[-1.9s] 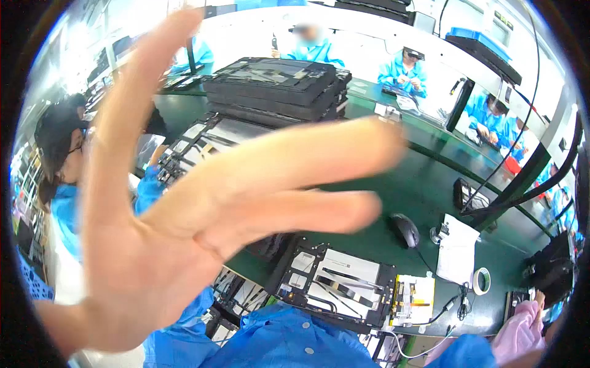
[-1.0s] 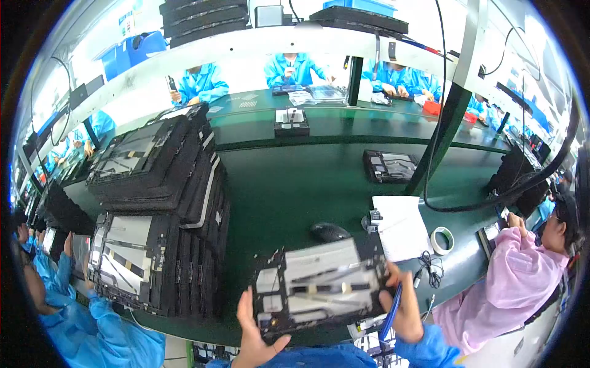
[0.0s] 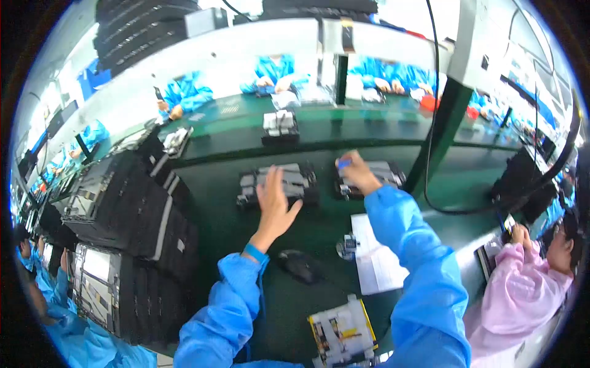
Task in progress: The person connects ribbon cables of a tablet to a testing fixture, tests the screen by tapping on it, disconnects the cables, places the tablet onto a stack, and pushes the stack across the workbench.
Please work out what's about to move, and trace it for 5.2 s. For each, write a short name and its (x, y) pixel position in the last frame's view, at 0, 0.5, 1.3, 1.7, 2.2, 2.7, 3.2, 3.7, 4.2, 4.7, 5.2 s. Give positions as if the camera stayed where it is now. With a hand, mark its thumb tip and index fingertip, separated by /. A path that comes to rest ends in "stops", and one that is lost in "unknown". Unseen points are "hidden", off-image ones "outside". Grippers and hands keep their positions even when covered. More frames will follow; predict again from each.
tablet screen assembly: (95, 285) (95, 285) (95, 285) (95, 285) (98, 289) (148, 357) (248, 353) (252, 345) (243, 344) (244, 346) (246, 348)
blue pen: (344, 164) (398, 216) (330, 261) stops
left hand: (298, 202)/(280, 170) (362, 215)/(363, 191) unknown
right hand: (333, 162)/(341, 158) (393, 202)/(401, 196) unknown

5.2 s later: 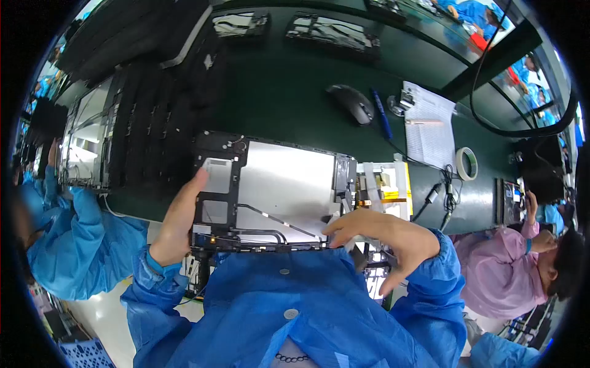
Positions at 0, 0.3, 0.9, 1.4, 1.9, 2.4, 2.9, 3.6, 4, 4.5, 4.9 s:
tablet screen assembly: (274, 195) (260, 169) (291, 217) (275, 205) (283, 203) (277, 202) stops
clear protective film: hidden hidden (292, 217) (276, 205) (284, 204) (277, 202) stops
left hand: (201, 170)/(227, 175) (150, 173)/(159, 159) (219, 239)/(249, 243) (216, 197)/(247, 173) (222, 173)/(236, 142) (364, 191)/(363, 186) (361, 199)/(351, 196) (349, 191)/(344, 191) stops
right hand: (366, 287)/(339, 242) (370, 251)/(344, 224) (382, 181)/(365, 174) (360, 195)/(359, 179) (357, 204)/(357, 187) (385, 212)/(384, 201) (368, 219)/(379, 195) (375, 208)/(379, 195) (375, 208)/(377, 196) (374, 210)/(374, 200) (367, 217)/(365, 200)

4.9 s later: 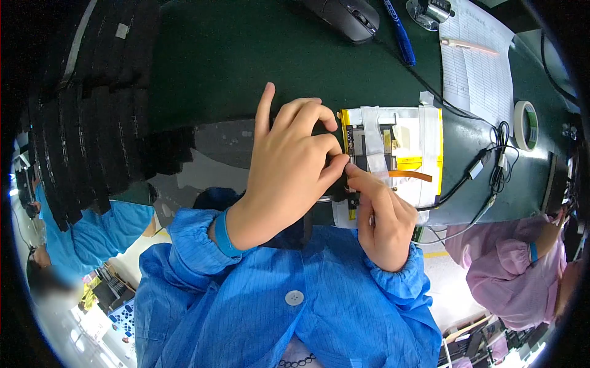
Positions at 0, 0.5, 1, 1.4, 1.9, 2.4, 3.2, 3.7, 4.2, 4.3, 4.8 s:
left hand: (334, 156)/(325, 158) (363, 220)/(379, 195) (352, 216)/(353, 214) (358, 200)/(355, 197) (343, 181)/(341, 180) unknown
right hand: (363, 201)/(357, 179) (394, 220)/(384, 213) (375, 208)/(373, 190) (380, 195)/(386, 175) (380, 193)/(383, 179) (375, 203)/(370, 179) (403, 189)/(400, 158) (404, 162)/(403, 135) (412, 164)/(397, 133) (411, 163)/(397, 132) (415, 160)/(404, 129)

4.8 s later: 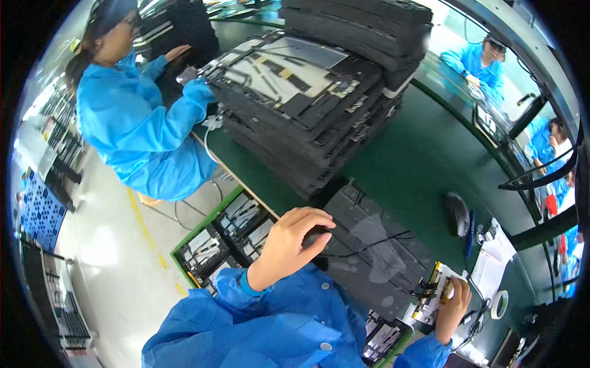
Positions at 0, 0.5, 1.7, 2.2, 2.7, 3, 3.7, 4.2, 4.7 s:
clear protective film: (371, 250) (371, 250) (371, 250) (371, 250) (365, 257) (373, 252) (358, 255) (346, 267) (333, 265)
left hand: (327, 235)/(327, 228) (265, 209)/(264, 229) (292, 224)/(298, 197) (314, 247)/(314, 207) (344, 194)/(350, 190) (355, 211)/(361, 211) (319, 221)/(322, 194) (321, 224)/(320, 194) (331, 222)/(329, 192)
right hand: (451, 298)/(455, 281) (459, 293)/(465, 280) (386, 307)/(392, 286) (393, 308)/(401, 293) (405, 305)/(411, 288) (405, 301)/(422, 282) (393, 298)/(401, 298) (405, 300)/(407, 305) (329, 319)/(332, 307)

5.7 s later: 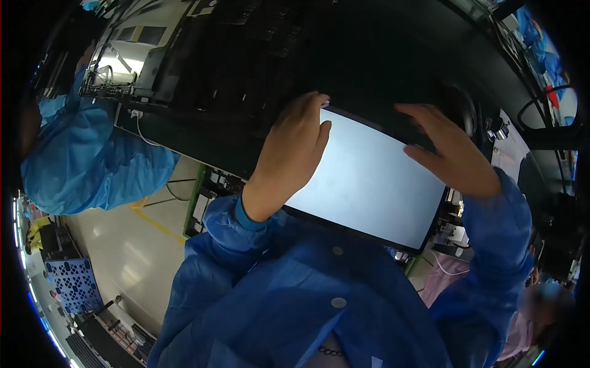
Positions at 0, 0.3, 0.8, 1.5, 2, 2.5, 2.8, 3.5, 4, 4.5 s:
clear protective film: (369, 179) (371, 182) (426, 212) (402, 191) (373, 173) (367, 176) (378, 188) stops
left hand: (324, 122)/(327, 98) (354, 155)/(373, 144) (315, 155)/(312, 108) (367, 246)/(413, 219) (345, 167)/(341, 165) (326, 179)/(341, 151) (337, 173)/(351, 162) (407, 246)/(423, 242) (425, 174)/(441, 151) (436, 177)/(453, 149)
right hand: (408, 148)/(403, 109) (389, 156)/(382, 151) (461, 203)/(462, 206) (438, 165)/(433, 158) (434, 241)/(440, 215) (320, 242)/(326, 222) (348, 259)/(353, 242) (499, 234)/(505, 232) (446, 243)/(457, 235) (438, 260)/(452, 249)

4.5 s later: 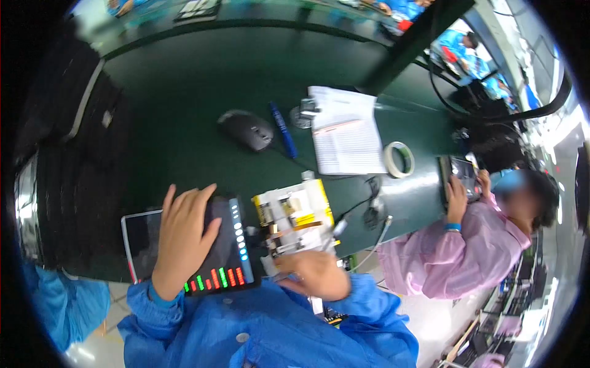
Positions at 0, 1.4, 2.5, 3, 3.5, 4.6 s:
black USB cable: (341, 225) (337, 225) (336, 224) (335, 226) (304, 245) (304, 245)
left hand: (213, 219)/(211, 187) (169, 288)/(134, 253) (143, 267)/(121, 235) (140, 268)/(118, 235) (131, 275)/(104, 248) (129, 268)/(103, 241)
right hand: (282, 281)/(284, 266) (276, 246)/(275, 243) (273, 253)/(274, 246) (272, 258)/(275, 254) (237, 145)/(240, 105) (245, 135)/(238, 108)

